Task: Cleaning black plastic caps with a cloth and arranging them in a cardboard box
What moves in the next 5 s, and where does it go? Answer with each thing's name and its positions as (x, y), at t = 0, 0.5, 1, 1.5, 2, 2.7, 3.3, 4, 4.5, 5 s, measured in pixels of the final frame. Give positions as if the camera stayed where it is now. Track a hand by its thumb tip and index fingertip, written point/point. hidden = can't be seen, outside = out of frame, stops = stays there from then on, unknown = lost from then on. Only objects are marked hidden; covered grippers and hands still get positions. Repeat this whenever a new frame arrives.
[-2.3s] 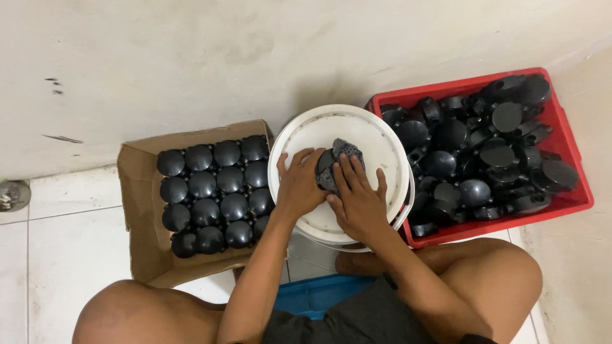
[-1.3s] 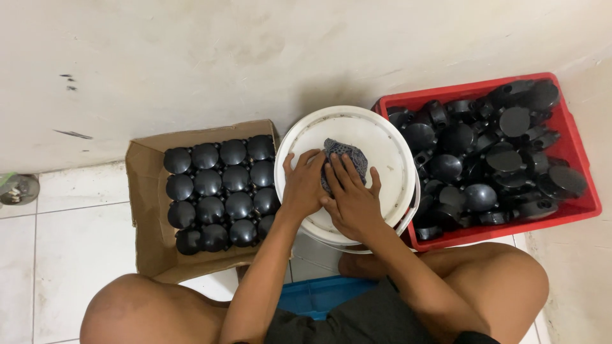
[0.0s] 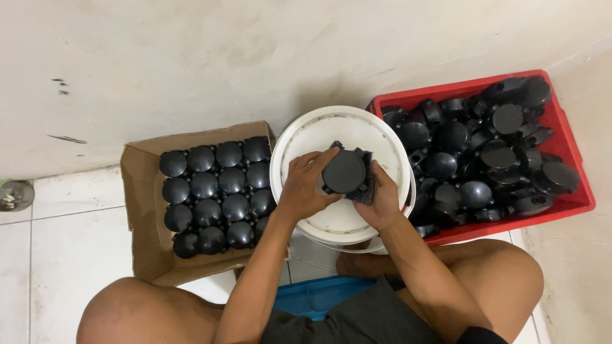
blue patterned cloth: (363, 183) (359, 196) (365, 183) stops
black plastic cap: (344, 172) (346, 172) (340, 166) (338, 159) (329, 150) (176, 156) (182, 233) (177, 247) (180, 244) (182, 243)
left hand: (339, 196)/(336, 149) (340, 197)/(339, 151) (341, 191)/(326, 150) (329, 178)/(314, 152) (314, 164)/(303, 148) (148, 173)/(138, 157) (150, 252)/(148, 242) (152, 246)/(159, 257) (143, 242)/(151, 251) (160, 241)/(163, 251)
right hand: (380, 159)/(356, 153) (371, 160)/(352, 161) (372, 172)/(377, 148) (350, 175)/(365, 153) (350, 153)/(354, 146) (187, 175)/(189, 158) (183, 227)/(187, 219) (186, 240)/(182, 236) (186, 240)/(187, 232) (187, 239)/(186, 229)

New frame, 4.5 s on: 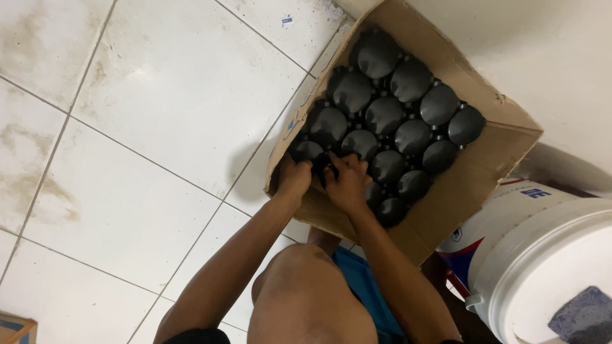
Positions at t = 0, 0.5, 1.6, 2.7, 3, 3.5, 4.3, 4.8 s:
black plastic cap: (544, 315) (544, 315) (544, 315) (544, 315) (545, 317) (561, 329) outside outside
left hand: (310, 153)/(291, 151) (317, 157)/(294, 154) outside outside (574, 335)/(565, 309) (589, 343)/(582, 321) outside outside
right hand: (329, 167)/(330, 154) (336, 172)/(337, 156) outside outside (559, 337)/(558, 329) outside/(577, 343) outside outside

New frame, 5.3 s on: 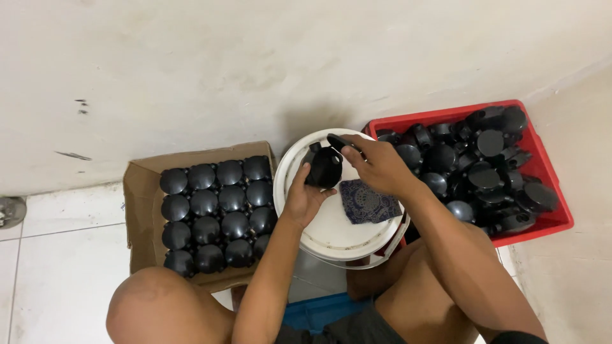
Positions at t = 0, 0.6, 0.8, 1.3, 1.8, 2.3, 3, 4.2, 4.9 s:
blue patterned cloth: (369, 202) (369, 202) (369, 202) (369, 202) (353, 197) (358, 174) (323, 187) (324, 190) (322, 182)
black plastic cap: (323, 166) (328, 171) (328, 170) (323, 168) (315, 179) (319, 181) (314, 178) (318, 180) (316, 183)
left hand: (306, 160)/(324, 158) (310, 156)/(331, 164) (311, 157)/(333, 163) (318, 161)/(328, 167) (313, 178)/(296, 165) (332, 195)/(305, 158) (313, 195)/(306, 153) stops
right hand: (346, 146)/(338, 138) (353, 160)/(344, 149) (345, 167)/(340, 150) (331, 184)/(329, 152) (355, 203)/(363, 193) (358, 189)/(363, 184) (323, 212)/(326, 182) (314, 215)/(325, 186) (310, 200)/(321, 173)

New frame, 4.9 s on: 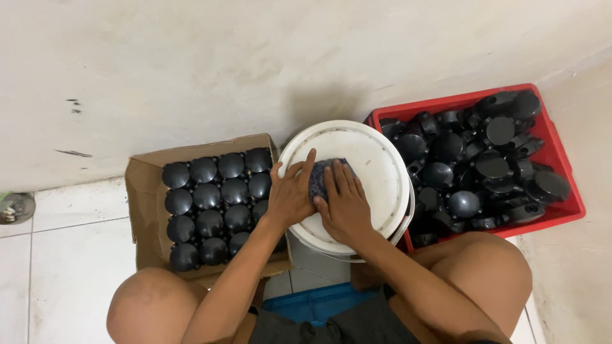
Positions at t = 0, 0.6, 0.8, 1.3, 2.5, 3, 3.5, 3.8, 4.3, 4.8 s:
blue patterned cloth: (327, 178) (330, 185) (330, 167) (329, 169) (329, 174) (335, 193) (339, 187) (331, 185) (340, 168) (338, 163)
left hand: (318, 192)/(312, 149) (314, 187)/(312, 148) (315, 190)/(313, 147) (317, 190)/(316, 147) (317, 190)/(316, 147) (317, 190)/(317, 145) (317, 192)/(317, 146) (316, 192)/(315, 147) (335, 201)/(316, 148) (333, 203)/(318, 148)
right hand: (315, 198)/(326, 170) (319, 211)/(335, 180) (310, 202)/(315, 172) (316, 194)/(326, 165) (319, 200)/(328, 169) (320, 223)/(333, 192) (324, 215)/(337, 183) (315, 218)/(315, 191) (343, 181)/(348, 167) (339, 168)/(343, 167)

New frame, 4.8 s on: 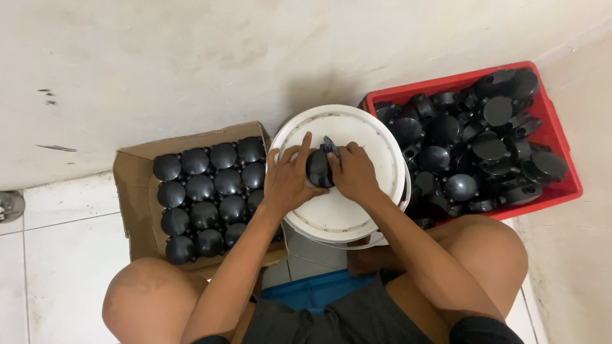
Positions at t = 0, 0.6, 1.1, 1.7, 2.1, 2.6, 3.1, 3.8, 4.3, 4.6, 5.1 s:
blue patterned cloth: (331, 149) (336, 154) (337, 148) (350, 165) (345, 163) (339, 177) (343, 160) (336, 164) (330, 136) (334, 152) (358, 139)
black plastic cap: (320, 168) (321, 168) (323, 167) (322, 162) (317, 156) (318, 161) (321, 162) (317, 160) (321, 166) (320, 168) (326, 169)
left hand: (327, 191)/(309, 134) (327, 188)/(322, 147) (325, 189)/(322, 146) (329, 183)/(318, 137) (331, 178)/(311, 133) (331, 185)/(315, 139) (331, 187)/(318, 137) (326, 183)/(317, 138) (330, 185)/(324, 144) (329, 186)/(325, 147) (324, 184)/(337, 152)
right hand: (332, 154)/(336, 153) (336, 162)/(342, 151) (338, 152)/(344, 158) (354, 162)/(353, 156) (355, 166)/(348, 174) (335, 174)/(330, 172) (333, 168)/(342, 182) (328, 177)/(337, 186) (328, 171)/(337, 155) (333, 170)/(337, 160) (376, 151)/(369, 146)

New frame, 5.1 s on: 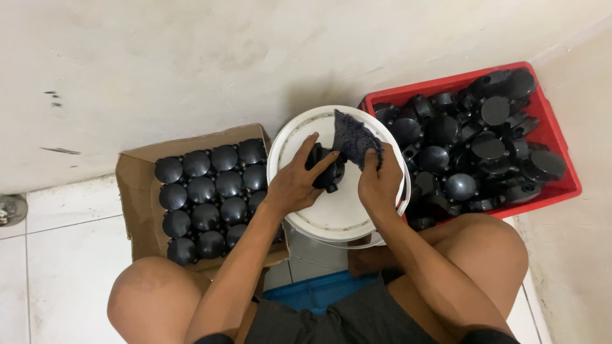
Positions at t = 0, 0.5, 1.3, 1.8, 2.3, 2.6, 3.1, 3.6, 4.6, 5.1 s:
blue patterned cloth: (357, 140) (346, 157) (346, 155) (342, 132) (331, 132) (347, 128) (344, 145) (342, 160) (345, 139) (320, 182)
black plastic cap: (326, 169) (322, 173) (322, 158) (321, 156) (314, 157) (320, 155) (317, 157) (318, 162) (317, 154) (315, 148)
left hand: (324, 185)/(336, 152) (332, 196)/(334, 153) (321, 179)/(326, 145) (319, 170)/(319, 142) (312, 169)/(311, 143) (314, 169)/(313, 145) (309, 174)/(308, 151) (310, 173)/(312, 153) (317, 169)/(312, 145) (317, 163)/(304, 139)
right hand: (374, 151)/(368, 146) (347, 173)/(345, 183) (322, 162)/(341, 163) (344, 168)/(338, 161) (335, 186)/(324, 145) (340, 174)/(339, 162) (349, 157)/(343, 161) (330, 168)/(330, 172) (349, 148)/(340, 142) (318, 164)/(312, 174)

